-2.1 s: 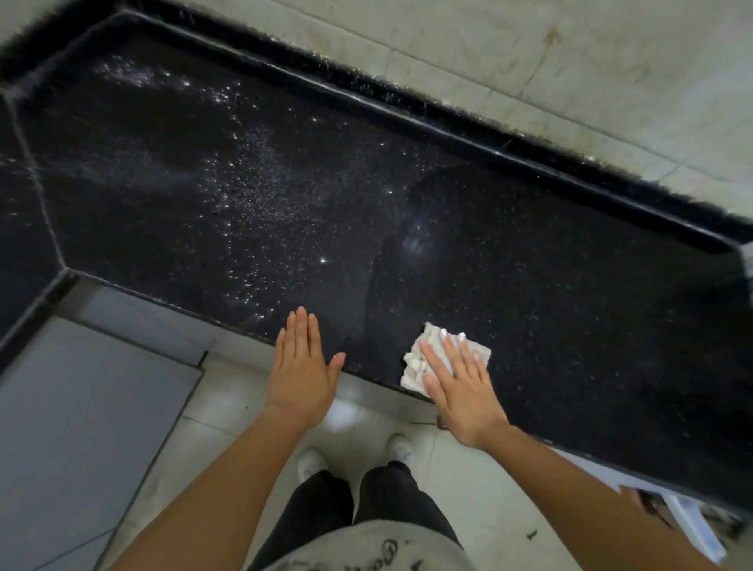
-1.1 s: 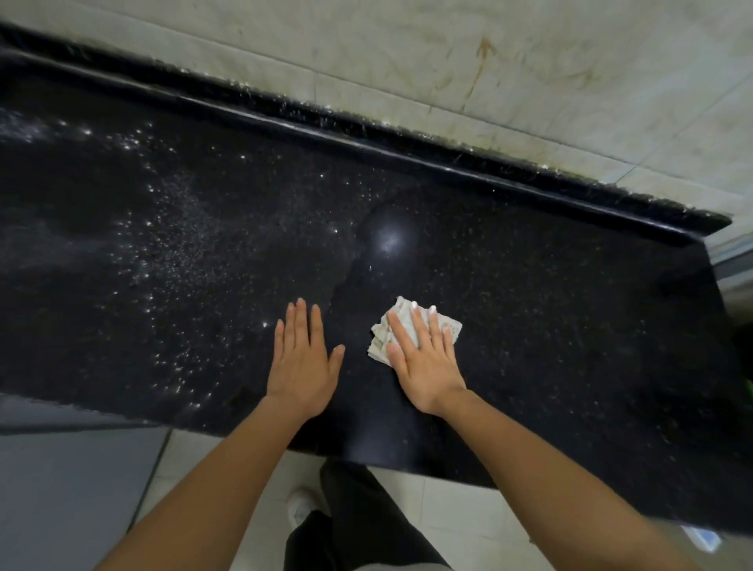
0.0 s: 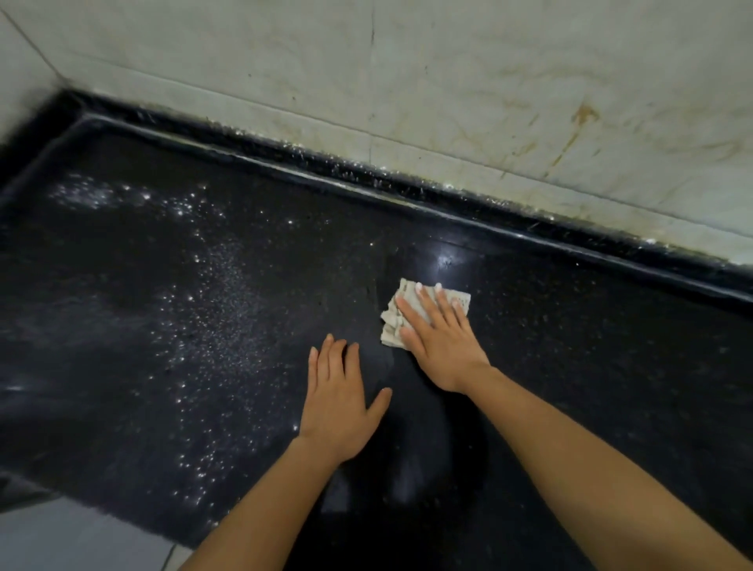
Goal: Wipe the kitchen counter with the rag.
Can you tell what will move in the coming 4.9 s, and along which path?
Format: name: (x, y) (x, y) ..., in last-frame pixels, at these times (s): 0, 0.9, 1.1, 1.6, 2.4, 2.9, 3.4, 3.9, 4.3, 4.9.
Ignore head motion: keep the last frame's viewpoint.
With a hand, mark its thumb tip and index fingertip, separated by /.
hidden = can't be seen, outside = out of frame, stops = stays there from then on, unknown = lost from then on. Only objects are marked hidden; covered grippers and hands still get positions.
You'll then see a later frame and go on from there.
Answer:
white folded rag: (425, 316) (428, 247) (397, 245) (600, 293) (352, 217) (385, 251) (375, 355) (361, 249) (362, 276) (334, 477)
left hand: (389, 386)/(350, 344) (350, 280)/(303, 241) (352, 281)/(305, 242) (351, 282)/(304, 243) (350, 278)/(303, 241) (339, 282)/(301, 246) (319, 371)/(283, 335) (315, 377)/(280, 333) (320, 370)/(279, 332) (163, 466)/(110, 441)
right hand: (405, 327)/(402, 292) (404, 242)/(423, 223) (374, 250)/(379, 225) (574, 280)/(598, 270) (329, 225)/(331, 201) (363, 262)/(367, 234) (355, 380)/(349, 338) (339, 263)/(343, 234) (342, 294)/(344, 262) (309, 514)/(306, 453)

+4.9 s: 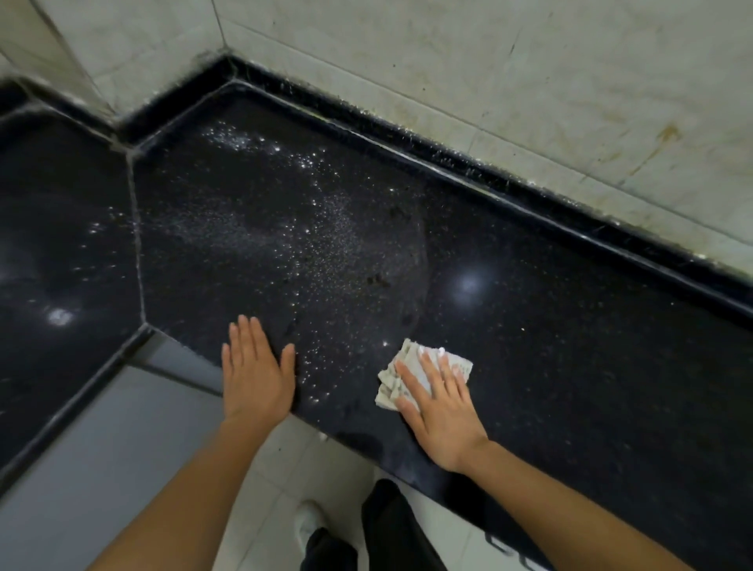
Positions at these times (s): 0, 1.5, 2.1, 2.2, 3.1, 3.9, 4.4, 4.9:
white folded rag: (424, 378) (409, 379) (298, 375) (322, 392) (385, 317) (359, 330) (332, 253) (319, 303)
left hand: (288, 343)/(248, 316) (269, 353)/(232, 328) (237, 349)/(233, 324) (238, 349)/(232, 324) (292, 350)/(228, 328) (286, 345)/(231, 326) stops
right hand: (403, 400)/(399, 359) (384, 390)/(394, 352) (275, 395)/(275, 356) (302, 416)/(300, 375) (364, 331)/(371, 299) (342, 353)/(338, 319) (315, 267)/(314, 241) (311, 325)/(296, 297)

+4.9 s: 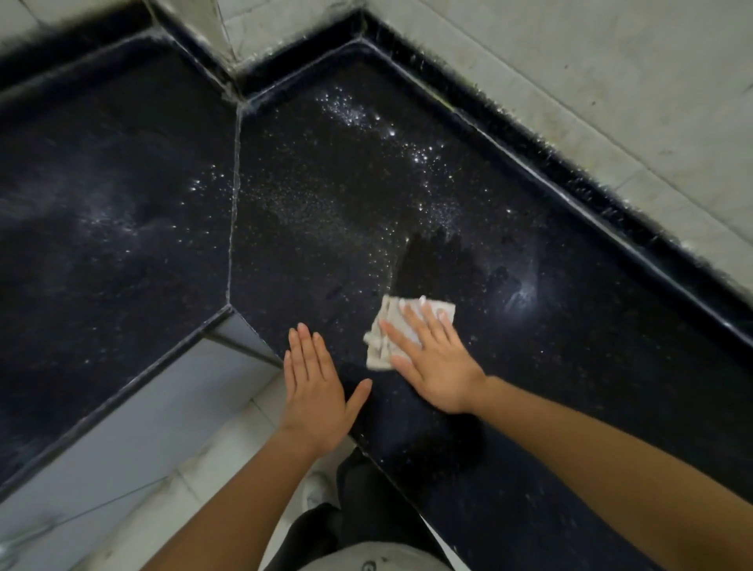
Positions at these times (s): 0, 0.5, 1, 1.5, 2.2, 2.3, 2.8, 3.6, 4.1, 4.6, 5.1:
white folded rag: (408, 333) (394, 236) (462, 314) (556, 226) (520, 257) (564, 247) (509, 223) (597, 257) (482, 164) (558, 216) (444, 200)
left hand: (368, 375)/(310, 333) (363, 372)/(309, 348) (423, 323)/(394, 273) (453, 287)/(420, 242) (457, 289)/(421, 242) (456, 289)/(419, 242) (455, 285)/(418, 240) (451, 280)/(415, 236) (449, 288)/(415, 245) (449, 284)/(416, 238) (452, 281)/(414, 240)
right hand: (396, 357)/(384, 318) (377, 250)/(374, 222) (449, 333)/(441, 297) (534, 229)/(545, 209) (504, 268)/(501, 240) (544, 255)/(550, 232) (485, 223)/(500, 204) (578, 239)/(599, 242) (459, 160)/(477, 147) (538, 207)/(559, 199) (429, 208)/(430, 186)

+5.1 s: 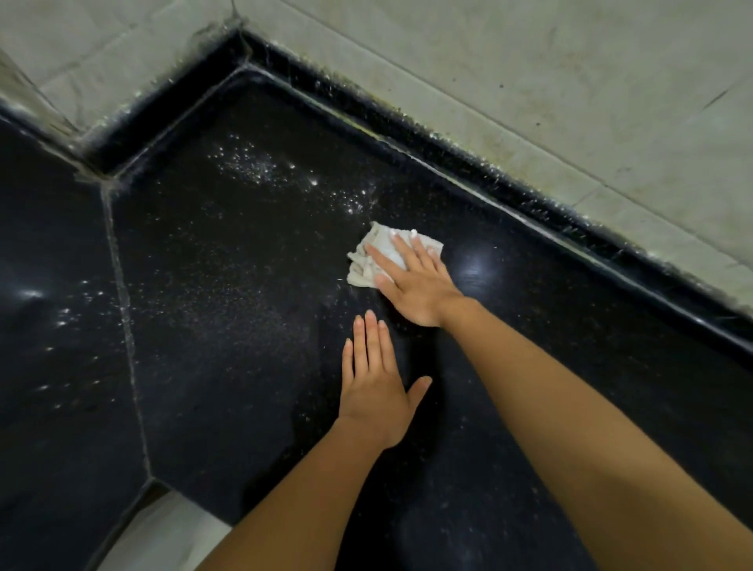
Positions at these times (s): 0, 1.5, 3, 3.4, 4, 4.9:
white folded rag: (394, 257) (506, 255) (345, 156) (336, 155) (300, 131) (231, 169)
left hand: (427, 366)/(371, 317) (403, 381)/(364, 317) (171, 200)/(137, 167) (169, 202)/(135, 169) (162, 195)/(139, 170) (157, 190)/(137, 159)
right hand: (379, 271)/(373, 241) (479, 250)/(496, 233) (322, 146)/(346, 128) (318, 156)/(330, 135) (275, 122)/(295, 103) (213, 187)/(204, 159)

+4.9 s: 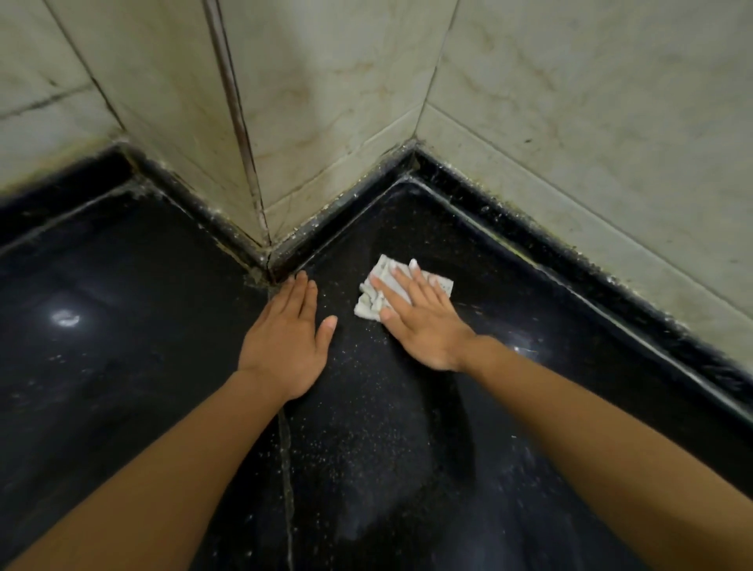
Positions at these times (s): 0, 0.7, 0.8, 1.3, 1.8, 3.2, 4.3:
white folded rag: (402, 291) (468, 270) (473, 290) (503, 354) (546, 344) (469, 360) (450, 455)
left hand: (334, 311)/(312, 271) (329, 314)/(307, 273) (330, 315)/(308, 273) (330, 315)/(308, 276) (329, 320)/(306, 282) outside outside
right hand: (382, 309)/(373, 275) (446, 278)/(450, 249) (451, 303)/(453, 270) (482, 370)/(477, 329) (520, 351)/(526, 317) (445, 376)/(444, 334) (427, 486)/(420, 428)

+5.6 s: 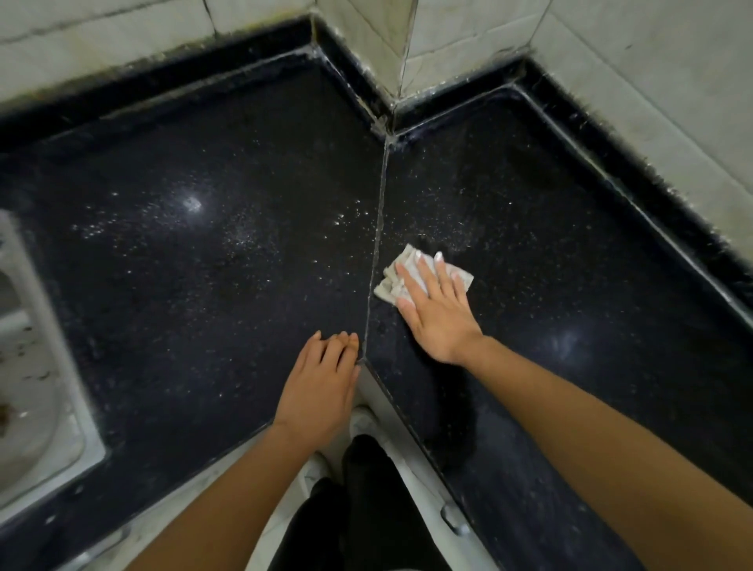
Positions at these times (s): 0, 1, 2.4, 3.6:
white folded rag: (422, 279) (423, 293) (513, 188) (507, 125)
left hand: (353, 365)/(344, 339) (372, 340)/(369, 309) (428, 298)/(421, 263) (425, 301)/(421, 264)
right hand: (402, 298)/(402, 263) (410, 316)/(400, 280) (496, 201)/(497, 176) (488, 126)/(508, 113)

